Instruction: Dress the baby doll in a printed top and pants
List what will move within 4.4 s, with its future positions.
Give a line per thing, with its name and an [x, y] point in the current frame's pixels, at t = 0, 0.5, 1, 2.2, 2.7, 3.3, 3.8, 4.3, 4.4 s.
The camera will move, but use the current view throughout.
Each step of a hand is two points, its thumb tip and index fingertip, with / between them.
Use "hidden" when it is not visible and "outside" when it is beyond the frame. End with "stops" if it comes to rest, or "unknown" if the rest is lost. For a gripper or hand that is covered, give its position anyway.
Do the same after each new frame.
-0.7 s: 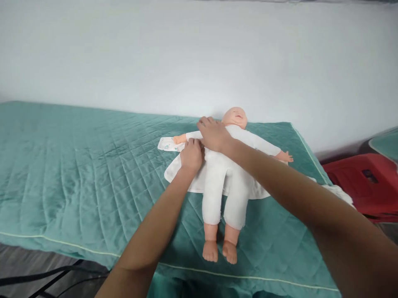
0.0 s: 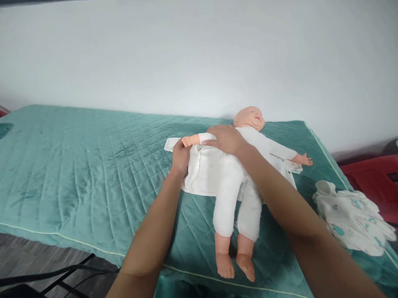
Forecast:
baby doll: [245, 170] [244, 168] [242, 169] [240, 158] [234, 162] [238, 162] [234, 163] stops
printed baby top: [210, 170] [211, 168] [211, 170] [217, 160] [223, 156] [222, 155] [223, 155] [226, 156] [226, 155]
left hand: [194, 144]/[194, 142] [193, 142]/[194, 144] [205, 144]/[206, 146] [215, 130]/[218, 132] [226, 136]/[227, 135] [197, 158]/[199, 145] [170, 150]/[164, 138] [206, 182]/[204, 191] [204, 174]/[203, 185]
right hand: [207, 141]/[209, 137] [208, 145]/[212, 140] [207, 141]/[210, 139] [261, 142]/[262, 134] [248, 147]/[250, 133] [249, 147]/[251, 133] [249, 147]/[251, 133] [248, 147]/[252, 134] [251, 147]/[254, 135]

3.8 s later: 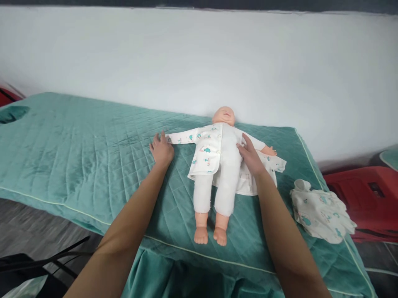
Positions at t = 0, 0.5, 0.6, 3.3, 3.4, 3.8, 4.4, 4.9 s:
printed baby top: [215, 150] [215, 149] [215, 149] [238, 145] [229, 145] [215, 150] stops
left hand: [168, 142]/[164, 131] [195, 170]/[194, 179] [194, 163]/[193, 173] unknown
right hand: [237, 144]/[242, 133] [237, 144]/[243, 134] [239, 145]/[245, 135] [241, 147]/[237, 128] [233, 151]/[228, 130] [217, 152]/[214, 136] [216, 152]/[216, 137] [231, 181]/[234, 163]

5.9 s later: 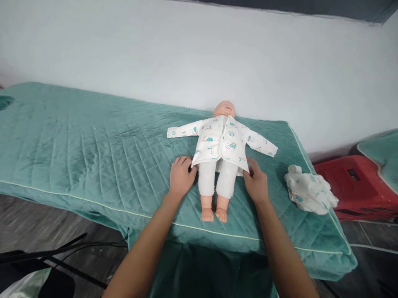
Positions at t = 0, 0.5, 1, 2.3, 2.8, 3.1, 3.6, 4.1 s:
printed baby top: [221, 140] [220, 140] [225, 137] [224, 135] [222, 136] [223, 138] [220, 134] [224, 132]
left hand: [193, 165]/[195, 166] [194, 147]/[196, 143] [209, 122]/[217, 124] [167, 124]/[171, 122] [172, 122]/[165, 116] [200, 122]/[202, 116] [218, 131]/[221, 122] [221, 135]/[225, 124]
right hand: [245, 171]/[244, 158] [254, 144]/[246, 145] [245, 129]/[240, 131] [281, 136]/[288, 134] [227, 113]/[233, 118] [228, 114]/[229, 116] [222, 128]/[224, 120] [229, 154]/[227, 148]

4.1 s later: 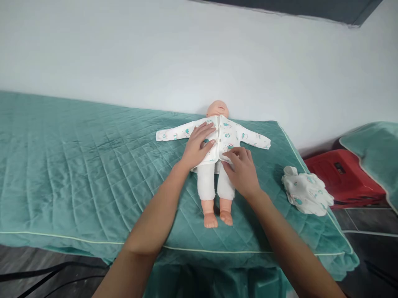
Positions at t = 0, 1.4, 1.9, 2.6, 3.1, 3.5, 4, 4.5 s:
printed baby pants: [307, 192] hidden [306, 246] hidden hidden [249, 272] [214, 251] [220, 244]
left hand: [216, 142]/[219, 131] [187, 159]/[185, 154] [279, 195]/[277, 174] [185, 112]/[186, 111] unknown

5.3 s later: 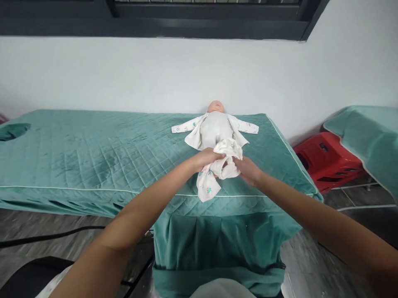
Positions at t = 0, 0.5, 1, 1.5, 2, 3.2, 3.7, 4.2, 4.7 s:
printed baby pants: [219, 166] [220, 177] [221, 177] [220, 161] [217, 156] [213, 156] [212, 157] [213, 154] [219, 153]
left hand: [228, 157]/[226, 161] [227, 169]/[227, 170] [231, 164]/[231, 166] [227, 147]/[227, 146] [219, 140]/[220, 138] [213, 153]/[212, 149] [208, 134]/[208, 138] [212, 144]/[211, 145] [217, 154]/[216, 149]
right hand: [226, 157]/[226, 158] [229, 174]/[229, 172] [233, 169]/[233, 163] [236, 155]/[239, 153] [234, 146]/[234, 145] [219, 140]/[221, 142] [211, 150]/[209, 147] [214, 146]/[211, 144] [215, 140]/[214, 139]

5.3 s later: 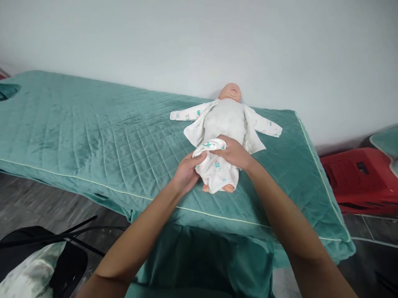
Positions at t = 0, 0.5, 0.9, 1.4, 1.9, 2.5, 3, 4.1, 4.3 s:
printed baby pants: [216, 166] [219, 180] [213, 181] [216, 178] [210, 166] [215, 164] [216, 165] [217, 156] [216, 155]
left hand: [208, 153]/[211, 152] [207, 186]/[212, 179] [200, 190]/[201, 185] [199, 177]/[201, 177] [198, 149]/[200, 147] [197, 148]/[201, 144] [193, 147]/[198, 147] [214, 126]/[215, 130] [207, 123]/[208, 126]
right hand: [210, 150]/[213, 147] [212, 164]/[214, 162] [209, 170]/[215, 167] [213, 168]/[210, 163] [214, 166]/[210, 158] [222, 152]/[225, 147] [234, 159]/[237, 156] [240, 142]/[242, 147] [235, 146]/[238, 147]

